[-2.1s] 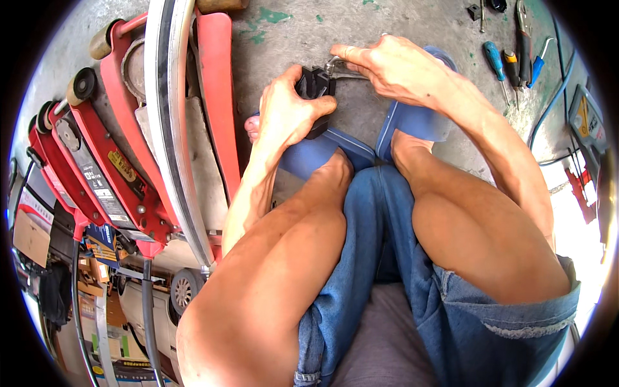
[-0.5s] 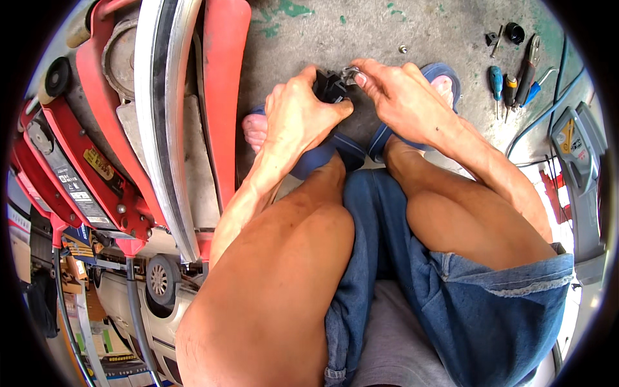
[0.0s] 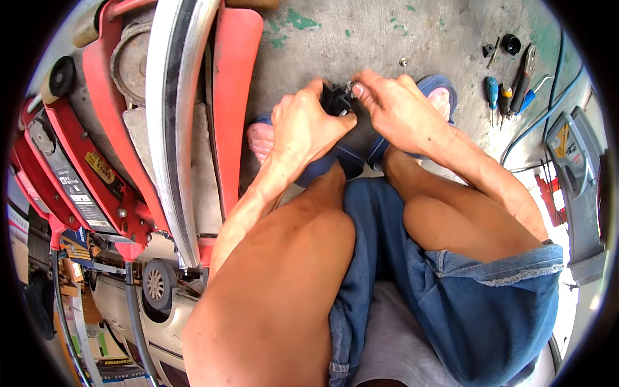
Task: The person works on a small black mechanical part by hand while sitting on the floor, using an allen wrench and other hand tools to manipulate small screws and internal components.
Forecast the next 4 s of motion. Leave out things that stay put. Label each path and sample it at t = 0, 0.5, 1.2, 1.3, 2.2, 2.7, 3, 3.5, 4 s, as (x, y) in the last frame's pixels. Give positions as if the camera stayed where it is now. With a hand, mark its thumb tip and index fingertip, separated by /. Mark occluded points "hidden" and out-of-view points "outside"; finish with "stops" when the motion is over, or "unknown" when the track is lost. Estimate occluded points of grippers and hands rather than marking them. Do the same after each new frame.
small black mechanical part: (335, 102) (337, 103) (332, 106) (335, 106) (317, 99) stops
L-shaped chrome socket wrench: (368, 101) hidden hidden hidden (485, 44) stops
small silver nut: (403, 62) (403, 62) (403, 62) (403, 62) (403, 62) (403, 60) (350, 85) (341, 82) (343, 85)
left hand: (348, 116)/(326, 101) (349, 117)/(325, 105) (349, 113)/(325, 105) (349, 114)/(325, 106) (335, 110)/(312, 99) (337, 109)/(315, 97) (331, 106)/(308, 95) stops
right hand: (356, 88)/(366, 94) (352, 89)/(358, 93) (345, 93)/(358, 98) (345, 96)/(358, 100) (401, 66)/(397, 50) (409, 63)/(403, 51) (352, 80)/(348, 69) (343, 81)/(338, 72) (342, 82)/(337, 72)

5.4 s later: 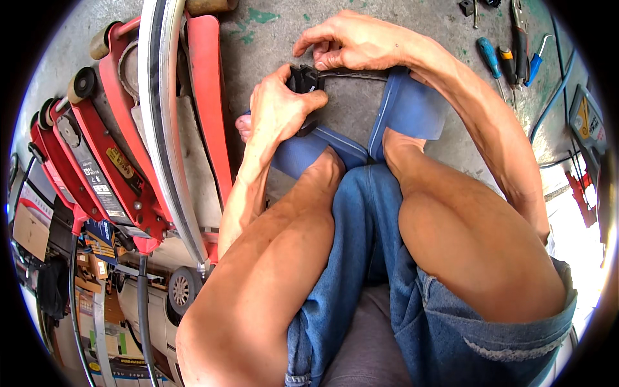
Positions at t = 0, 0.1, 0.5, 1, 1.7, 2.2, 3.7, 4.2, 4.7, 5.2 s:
L-shaped chrome socket wrench: outside outside outside outside outside outside hidden (359, 52) (355, 49) (353, 52)
right hand: (311, 62)/(304, 56) (318, 69)/(310, 62) (327, 65)/(321, 59) (320, 68)/(312, 62) (321, 70)/(309, 57) (331, 63)/(315, 51) outside (344, 59)/(325, 44) (349, 54)/(324, 43) (358, 56)/(320, 44)

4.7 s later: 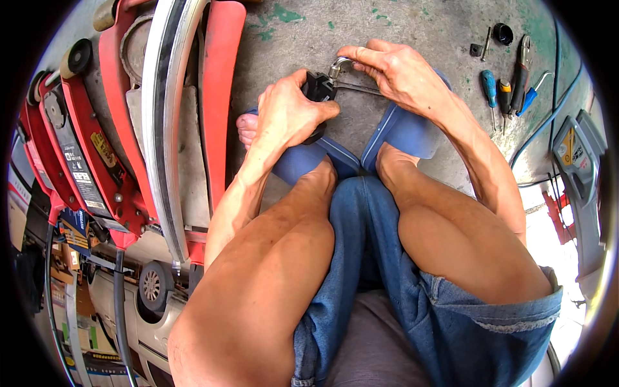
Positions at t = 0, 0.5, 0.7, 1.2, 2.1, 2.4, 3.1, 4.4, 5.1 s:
small black mechanical part: (319, 94) (319, 96) (320, 92) (326, 89) (313, 92) (312, 93) (312, 95) (313, 98) (303, 93)
L-shaped chrome socket wrench: (375, 66) (373, 68) (374, 74) (381, 123) (367, 73) (361, 79) (370, 75) (389, 76) (398, 18)
thin open-end wrench: (362, 88) (362, 88) (362, 88) (362, 88) (362, 88) (362, 88) (362, 88) (362, 88) (345, 76)
left hand: (330, 108)/(314, 95) (331, 108)/(314, 97) (330, 108)/(313, 97) (346, 104)/(316, 90) (326, 105)/(310, 92) (324, 106)/(309, 95) (325, 107)/(312, 98) (328, 106)/(312, 94) (325, 91)/(315, 82)
right hand: (363, 68)/(341, 53) (371, 71)/(337, 53) (370, 80)/(346, 64) (339, 78)/(333, 80) (344, 66)/(342, 64) (341, 71)/(340, 66) (352, 76)/(333, 68) (336, 30)/(349, 43) (355, 91)/(356, 78)

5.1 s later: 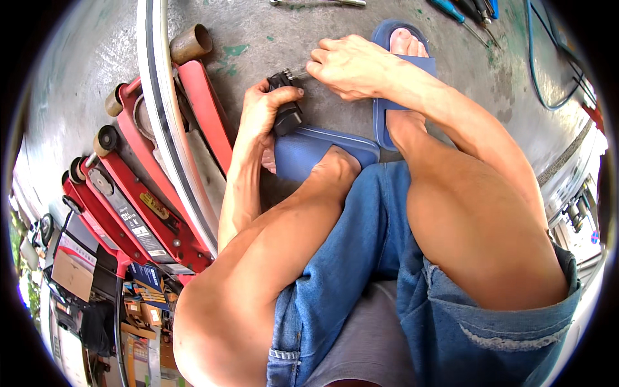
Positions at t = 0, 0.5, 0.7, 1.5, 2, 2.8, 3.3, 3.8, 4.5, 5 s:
small black mechanical part: (285, 104) (281, 106) (282, 105) (280, 104) (278, 102) (289, 96) (295, 87) (296, 94) stops
L-shaped chrome socket wrench: (319, 2) hidden hidden hidden hidden hidden hidden hidden outside (313, 6)
thin open-end wrench: (308, 72) (298, 73) (300, 73) (302, 68) (295, 69) (300, 77) hidden hidden (335, 73) (335, 73)
left hand: (300, 92)/(292, 90) (297, 92)/(289, 90) (299, 91)/(291, 89) (298, 90)/(294, 89) (294, 91)/(287, 87) (302, 99)/(288, 93) (310, 98)/(287, 95) (310, 100)/(287, 99) (309, 104)/(288, 103) (312, 102)/(290, 98)
right hand: (329, 80)/(324, 69) (324, 70)/(315, 62) (328, 71)/(318, 62) (325, 67)/(323, 58) (319, 68)/(316, 58) (319, 78)/(318, 67) (322, 79)/(322, 71) (319, 81)/(316, 74) outside (308, 15)/(296, 6)

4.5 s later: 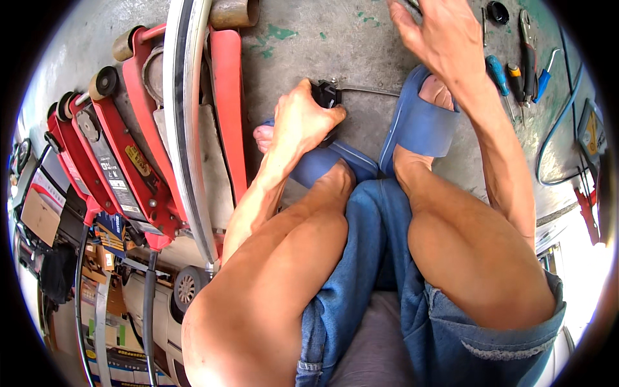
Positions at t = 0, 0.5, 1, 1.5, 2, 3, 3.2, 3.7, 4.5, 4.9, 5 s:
small black mechanical part: (326, 99) (329, 97) (334, 97) (335, 99) (336, 97) (337, 100) (335, 97) (337, 96) (320, 97) (308, 110) (305, 110)
L-shaped chrome socket wrench: (416, 7) (376, 19) (364, 68) (353, 69) (352, 72) (362, 110) (353, 113) (356, 123) (401, 61) (381, 97) (384, 83)
left hand: (335, 111)/(312, 99) (339, 110)/(317, 95) (340, 110)/(320, 97) (342, 111)/(321, 100) (343, 110)/(322, 100) (347, 111)/(325, 101) (348, 108)/(325, 100) (350, 104)/(324, 97) (338, 94)/(331, 82) (323, 107)/(329, 91) (319, 108)/(327, 93)
right hand: (396, 10)/outside (377, 29)/(369, 13) (365, 72)/(347, 57) (381, 74)/(345, 56) (381, 82)/(353, 60) (348, 80)/(350, 77) (345, 81)/(347, 85) (341, 76)/(345, 85) (382, 48)/(388, 45) (377, 90)/(378, 79) (374, 72)/(380, 63)

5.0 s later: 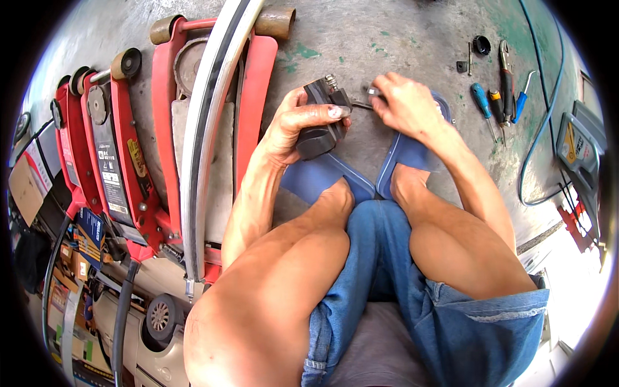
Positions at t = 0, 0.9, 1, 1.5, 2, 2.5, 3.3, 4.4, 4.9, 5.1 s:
small black mechanical part: (323, 117) (308, 106) (314, 106) (315, 111) (314, 110) (316, 113) (323, 118) (328, 129) stops
L-shaped chrome socket wrench: (392, 98) (396, 69) (396, 69) (396, 69) (396, 69) (396, 69) (396, 69) (396, 69) (396, 69) (387, 63)
thin open-end wrench: (365, 105) (354, 72) (361, 78) (359, 84) (354, 84) (351, 91) (356, 105) (358, 111) (373, 115) (373, 115)
left hand: (338, 114)/(342, 106) (331, 103)/(321, 88) (334, 104)/(325, 88) (335, 111)/(328, 91) (333, 113)/(328, 96) (334, 116)/(330, 104) (345, 120)/(339, 113) (348, 134)/(341, 128) (351, 134)/(341, 127) (355, 132)/(344, 126)
right hand: (376, 98)/(381, 90) (373, 89)/(372, 79) (378, 92)/(374, 78) (380, 97)/(367, 77) (373, 101)/(362, 78) (367, 106)/(365, 95) (367, 119)/(369, 113) (369, 126)/(372, 121) (375, 99)/(378, 85) (391, 76)/(374, 58)

